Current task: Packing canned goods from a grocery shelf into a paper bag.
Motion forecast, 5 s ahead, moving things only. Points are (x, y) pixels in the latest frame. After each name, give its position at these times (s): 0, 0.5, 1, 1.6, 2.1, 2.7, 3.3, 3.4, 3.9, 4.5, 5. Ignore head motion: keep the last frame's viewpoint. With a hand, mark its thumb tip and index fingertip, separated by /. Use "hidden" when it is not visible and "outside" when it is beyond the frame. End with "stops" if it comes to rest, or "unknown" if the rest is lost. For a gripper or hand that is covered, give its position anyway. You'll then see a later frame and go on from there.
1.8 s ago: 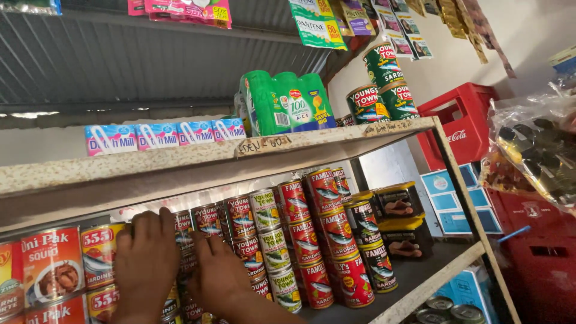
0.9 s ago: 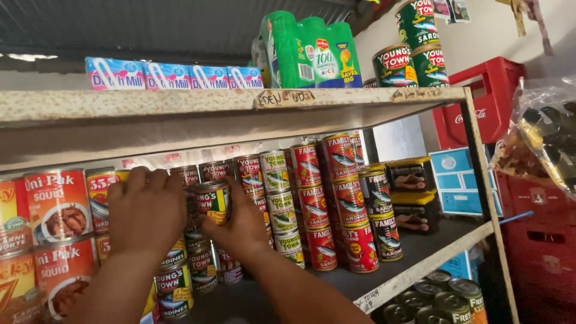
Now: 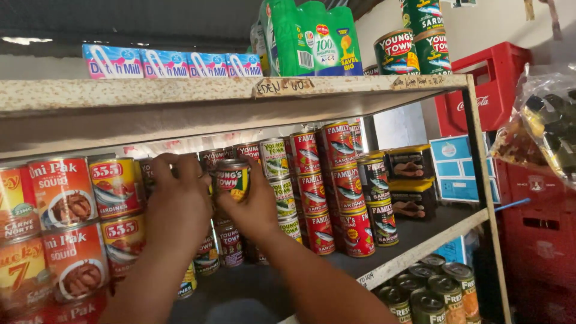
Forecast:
green Young's Town sardine can: (203, 184) hidden outside outside outside hidden hidden hidden hidden hidden hidden
green Young's Town sardine can: (232, 181) hidden outside outside outside outside hidden hidden hidden hidden hidden
left hand: (211, 183)/(196, 172) (176, 230)/(177, 220) outside outside outside outside outside outside outside (257, 238)/(261, 229) (235, 193)/(223, 176)
right hand: (218, 195)/(247, 156) (253, 240)/(244, 205) outside outside outside outside outside outside outside (278, 233)/(256, 202) (245, 174)/(244, 140)

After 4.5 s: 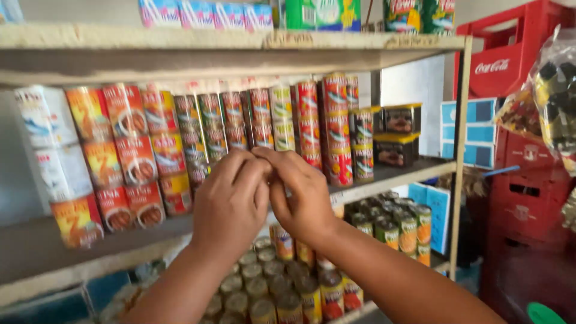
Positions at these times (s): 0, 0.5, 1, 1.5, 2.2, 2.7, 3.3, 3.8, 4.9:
red Young's Town sardine can: (233, 108) (233, 108) (233, 108) hidden hidden (246, 137) (219, 154) (201, 208) outside
red Young's Town sardine can: (259, 104) (259, 104) (259, 104) (261, 115) (253, 117) (263, 118) (242, 138) (179, 189) outside
left hand: (260, 178)/(263, 170) (245, 148)/(235, 133) (253, 143)/(239, 125) (257, 145)/(241, 137) (248, 140)/(241, 136) (249, 159)/(240, 126) (202, 135)/(203, 134) (183, 169)/(189, 162) outside
right hand: (276, 175)/(260, 149) (254, 132)/(255, 101) (255, 135)/(258, 114) (247, 138)/(255, 115) (246, 137)/(264, 110) (250, 126)/(284, 104) (233, 145)/(252, 113) (234, 194)/(250, 142) outside

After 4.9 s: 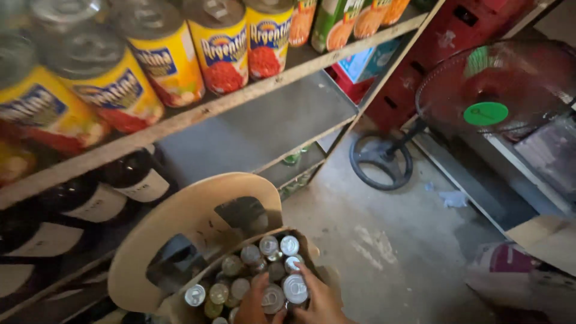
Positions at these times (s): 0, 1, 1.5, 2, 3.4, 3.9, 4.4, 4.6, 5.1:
red Young's Town sardine can: (295, 289) (288, 269) hidden hidden hidden hidden hidden hidden hidden
left hand: (282, 307)/(265, 272) (280, 291)/(278, 280) unknown
right hand: (292, 304)/(295, 258) (290, 270)/(292, 255) unknown

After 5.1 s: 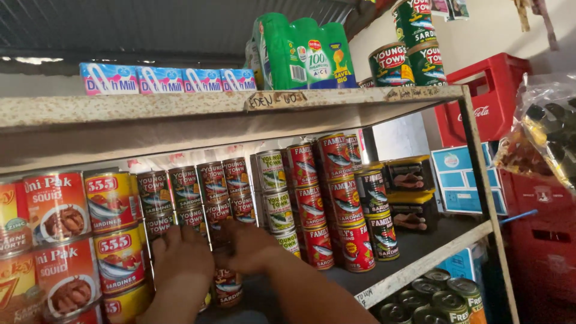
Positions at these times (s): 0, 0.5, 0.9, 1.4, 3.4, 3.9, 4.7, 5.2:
green Young's Town sardine can: hidden (201, 298) (196, 278) outside hidden hidden hidden hidden
red Young's Town sardine can: (228, 286) (230, 274) (231, 260) (287, 285) hidden hidden hidden hidden
left hand: (200, 254)/(194, 245) (208, 283)/(202, 263) (203, 279)/(204, 246) (252, 310)/(230, 242) unknown
right hand: (219, 266)/(221, 233) (222, 281)/(220, 240) (230, 274)/(220, 230) (279, 316)/(277, 222) unknown

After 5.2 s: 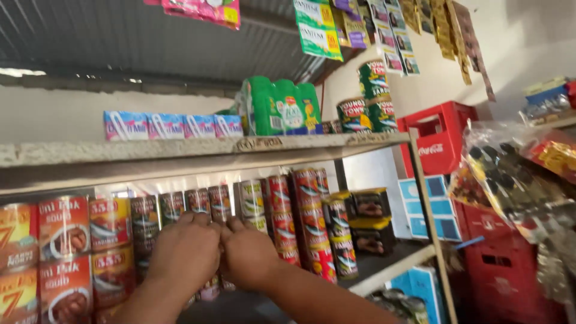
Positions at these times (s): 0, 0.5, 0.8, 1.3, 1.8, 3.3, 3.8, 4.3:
red Young's Town sardine can: (198, 202) (198, 202) (198, 202) (198, 202) (207, 225) (215, 209) stops
red Young's Town sardine can: (220, 202) (220, 202) (220, 202) (220, 202) (220, 202) (225, 227) stops
left hand: (210, 245)/(209, 235) (206, 227)/(205, 205) (201, 230)/(203, 205) (195, 227)/(197, 206) (202, 221)/(202, 205) (213, 251)/(212, 209) (219, 220)/(211, 193) (212, 208)/(199, 193)
right hand: (222, 259)/(221, 233) (204, 255)/(218, 215) (206, 257)/(221, 217) (206, 263)/(225, 217) (201, 251)/(231, 203) (212, 232)/(240, 196) stops

